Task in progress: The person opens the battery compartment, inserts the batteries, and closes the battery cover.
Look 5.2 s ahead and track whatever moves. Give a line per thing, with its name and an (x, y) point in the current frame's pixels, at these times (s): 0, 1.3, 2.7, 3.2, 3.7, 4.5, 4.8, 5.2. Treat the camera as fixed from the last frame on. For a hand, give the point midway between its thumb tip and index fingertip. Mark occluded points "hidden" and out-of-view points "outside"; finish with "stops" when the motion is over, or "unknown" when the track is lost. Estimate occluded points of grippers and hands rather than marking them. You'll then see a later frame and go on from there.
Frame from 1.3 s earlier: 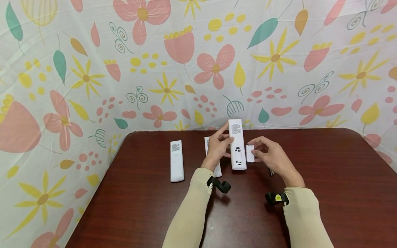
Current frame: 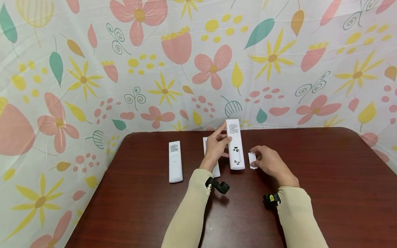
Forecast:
blue and silver battery: hidden (270, 170) (261, 156) (250, 150) (242, 151) (236, 156) stops
right hand: (257, 159) (273, 159) (266, 151) (257, 145) (249, 147) (244, 150) (243, 149) (248, 139)

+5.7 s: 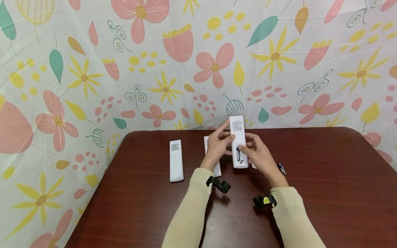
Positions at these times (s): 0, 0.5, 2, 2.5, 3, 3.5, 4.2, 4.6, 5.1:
right hand: (249, 139) (249, 140) (250, 138) (249, 139) (257, 142) (273, 147) (288, 161) (289, 163) (284, 160)

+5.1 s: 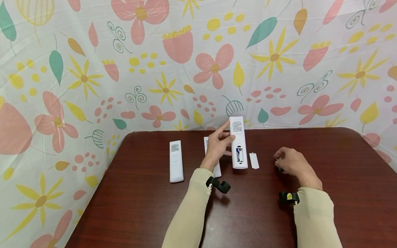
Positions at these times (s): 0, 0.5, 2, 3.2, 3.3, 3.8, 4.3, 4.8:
blue and silver battery: (279, 167) (269, 156) (241, 149) stops
right hand: (284, 161) (273, 153) (249, 149) (246, 160) (247, 158) (247, 147) stops

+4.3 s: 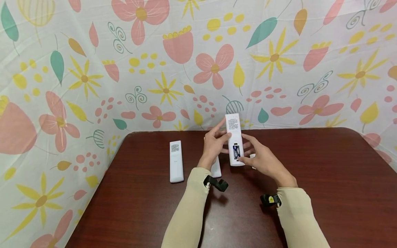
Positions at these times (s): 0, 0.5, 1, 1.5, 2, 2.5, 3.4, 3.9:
white battery cover: (253, 158) (253, 158) (253, 158) (253, 158) (253, 159) (253, 159) (251, 150) (245, 148)
right hand: (247, 147) (247, 146) (247, 146) (255, 151) (258, 159) (259, 158) (258, 146) (250, 145)

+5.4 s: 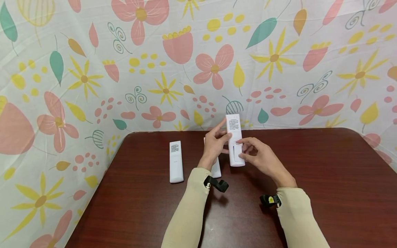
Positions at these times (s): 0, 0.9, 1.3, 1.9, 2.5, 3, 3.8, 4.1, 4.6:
white remote control: (235, 140) (237, 140) (237, 141) (238, 141) (244, 145) (249, 149) (252, 155) stops
white battery cover: (238, 152) (238, 153) (238, 154) (239, 154) (246, 158) (251, 162) (254, 167) stops
left hand: (235, 125) (236, 125) (237, 125) (238, 126) (244, 130) (251, 137) (255, 147) stops
right hand: (245, 149) (249, 138) (249, 139) (249, 140) (253, 142) (257, 146) (262, 153) stops

